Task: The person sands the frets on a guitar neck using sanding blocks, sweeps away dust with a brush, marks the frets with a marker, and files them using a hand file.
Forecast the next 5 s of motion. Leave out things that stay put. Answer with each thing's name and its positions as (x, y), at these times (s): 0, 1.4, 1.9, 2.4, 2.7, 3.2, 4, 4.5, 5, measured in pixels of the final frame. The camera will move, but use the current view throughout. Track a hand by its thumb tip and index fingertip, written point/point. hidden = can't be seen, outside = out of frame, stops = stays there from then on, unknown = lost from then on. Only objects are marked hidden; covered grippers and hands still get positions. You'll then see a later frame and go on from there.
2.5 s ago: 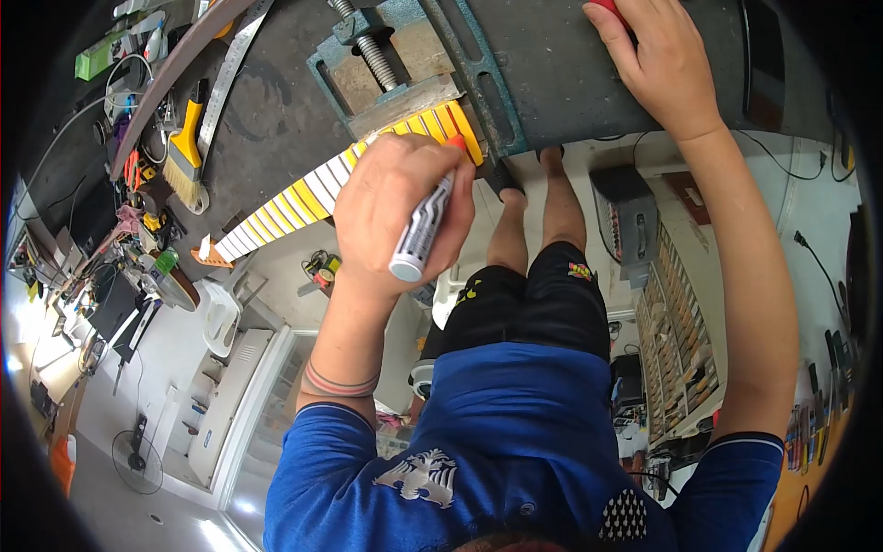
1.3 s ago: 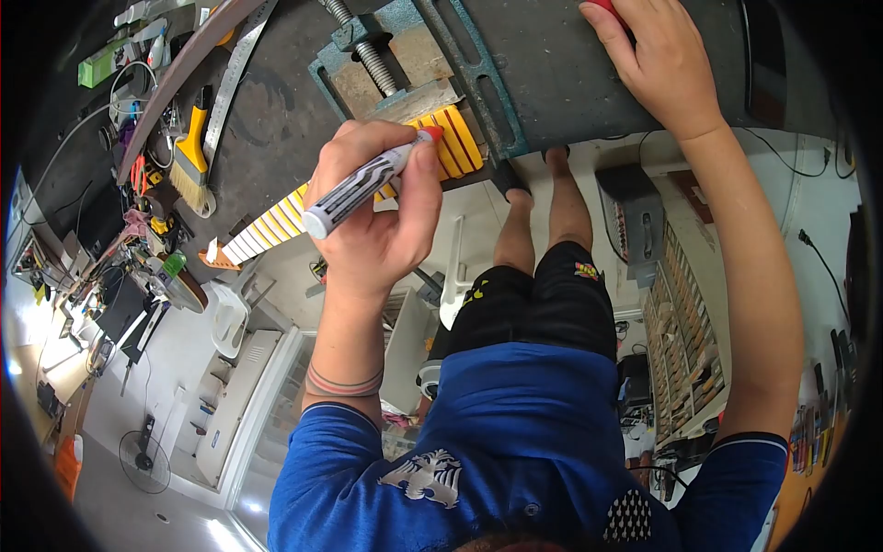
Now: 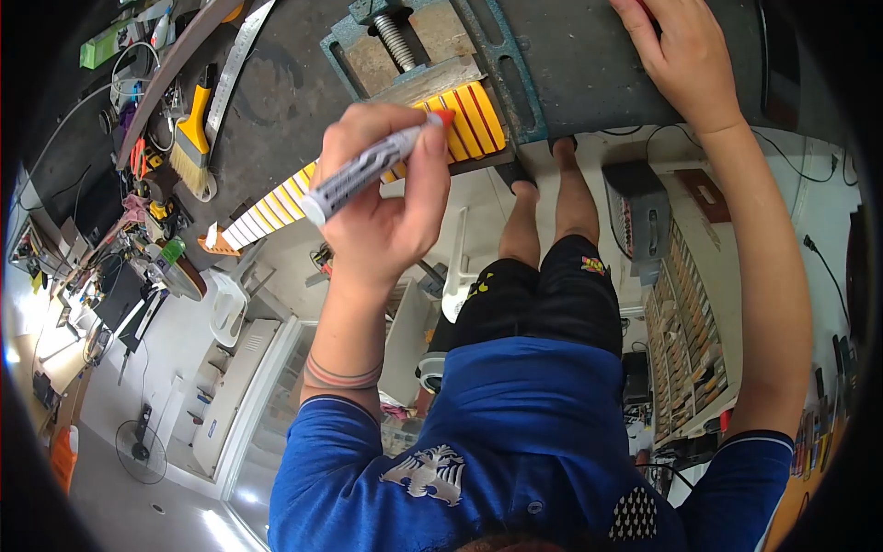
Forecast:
white marker with red tip: (374, 166) (395, 181) (344, 163) (370, 177) (375, 220) (336, 162) (319, 171) (377, 230) (329, 182)
left hand: (438, 134)/(416, 125) (446, 140)/(431, 129) (405, 133)/(386, 126) (424, 142)/(408, 131) (427, 183)/(412, 171) (392, 129)/(373, 123) (373, 140)/(353, 133) (407, 183)/(391, 175) (381, 149)/(360, 141)

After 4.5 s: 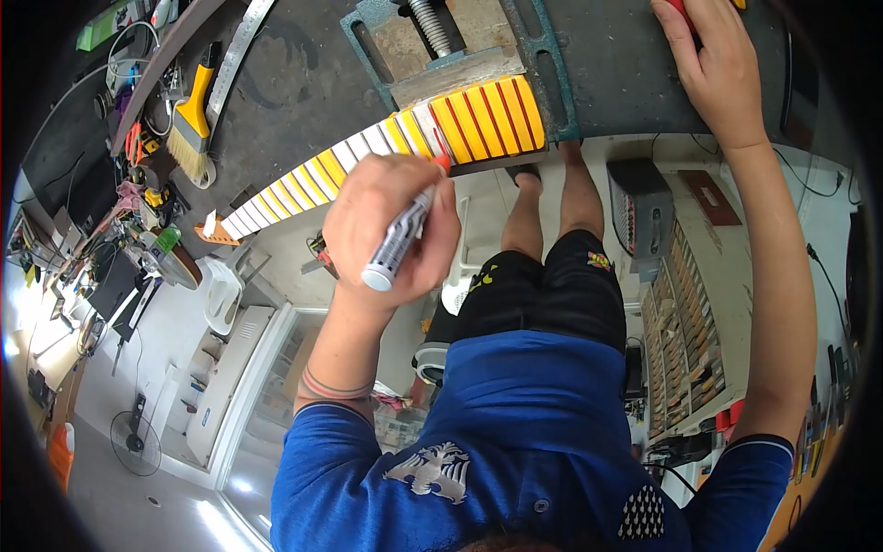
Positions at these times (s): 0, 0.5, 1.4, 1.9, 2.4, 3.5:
white marker with red tip: (407, 228) (355, 173) (408, 247) (331, 164) (381, 235) (277, 166)
left hand: (440, 177)/(428, 169) (415, 140)/(393, 129) (445, 196)/(436, 183) (390, 133)/(371, 127) (424, 188)/(411, 175) (292, 153)/(298, 130)
right hand: (662, 6)/(683, 8) (663, 5)/(682, 6) (664, 6)/(683, 7) (662, 4)/(683, 7) (662, 5)/(684, 9) (659, 4)/outside

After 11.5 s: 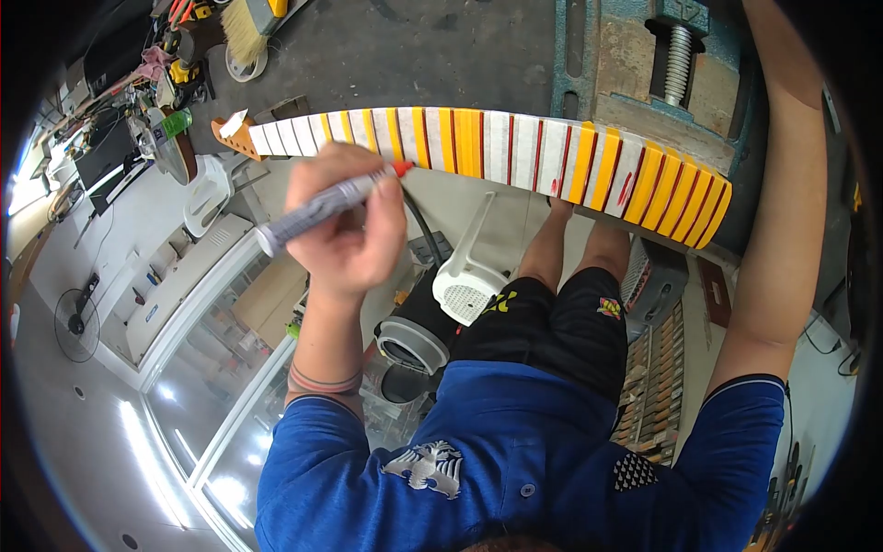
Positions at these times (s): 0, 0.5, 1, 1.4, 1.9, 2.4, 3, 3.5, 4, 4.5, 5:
white marker with red tip: (331, 206) (327, 155) (308, 178) (302, 166) (312, 147) (321, 154) (285, 149) (298, 153) (266, 151) (289, 173) (255, 151)
left hand: (391, 174)/(372, 163) (401, 123)/(377, 112) (366, 155)/(348, 149) (349, 145)/(331, 142) (373, 126)/(352, 123) (382, 127)/(358, 126) (343, 135)/(321, 126) (354, 132)/(329, 125) (318, 137)/(297, 127) (336, 146)/(316, 143) (300, 132)/(281, 127)

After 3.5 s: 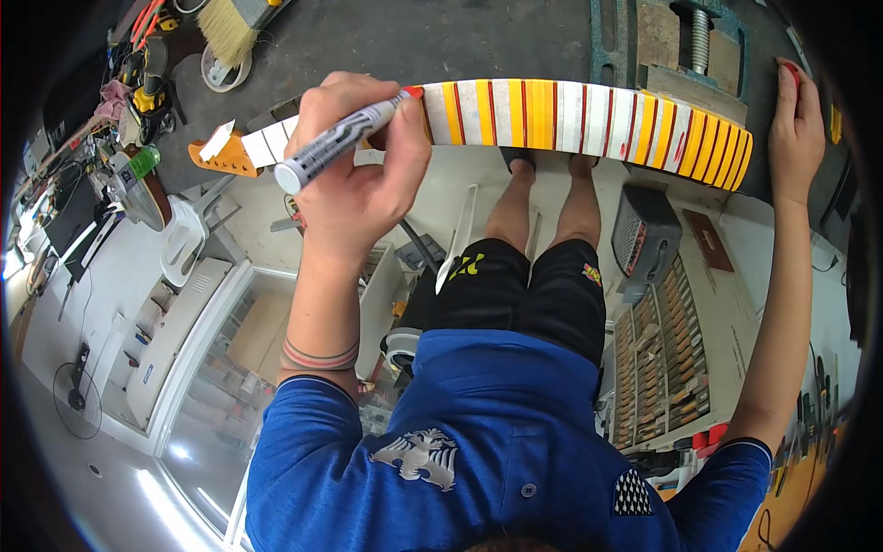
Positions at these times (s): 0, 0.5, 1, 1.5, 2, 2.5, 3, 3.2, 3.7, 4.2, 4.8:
white marker with red tip: (348, 134) (295, 142) (329, 164) (274, 146) (310, 185) (251, 149) (289, 208) (237, 167) (246, 171) (221, 168) (237, 207)
left hand: (415, 106)/(391, 96) (361, 118)/(336, 108) (385, 127)/(366, 123) (331, 118)/(307, 113) (356, 145)/(335, 141) (303, 119)/(282, 117) (321, 169)/(302, 168) (281, 143)/(261, 143) (289, 137)/(269, 137) (257, 142)/(242, 142) (263, 177)/(250, 175)

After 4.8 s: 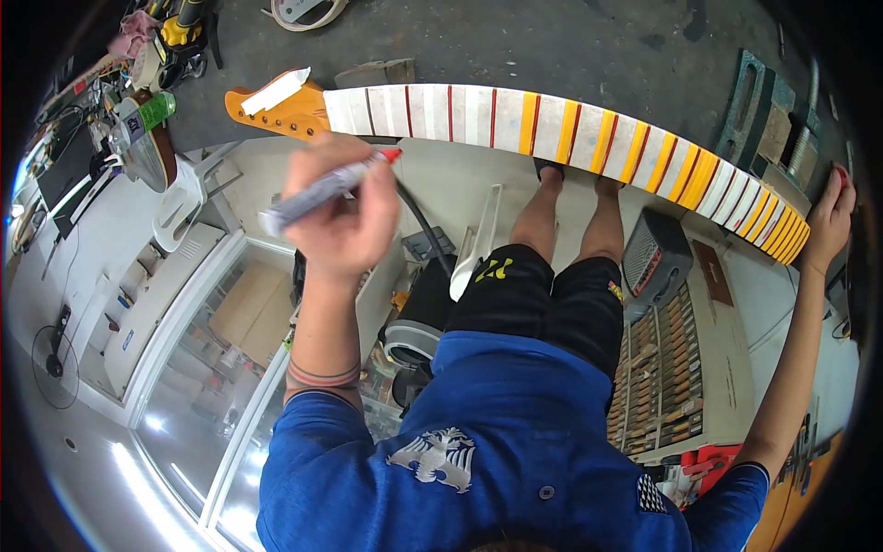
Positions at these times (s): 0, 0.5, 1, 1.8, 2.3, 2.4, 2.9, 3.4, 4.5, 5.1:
white marker with red tip: (328, 186) (286, 127) (306, 206) outside outside outside outside outside outside outside
red marker cap: hidden hidden hidden (825, 390) (656, 518) (645, 527) outside (660, 545) (669, 550) outside
left hand: (375, 152)/(358, 146) (341, 101)/(322, 97) (352, 179)/(339, 180) outside outside outside outside outside outside outside
right hand: (834, 176)/(834, 163) (834, 175)/(833, 163) (835, 171)/(835, 160) (820, 399)/(822, 383) (663, 524)/(671, 510) (640, 534)/(650, 520) outside (654, 551)/(665, 541) outside/(674, 547) outside

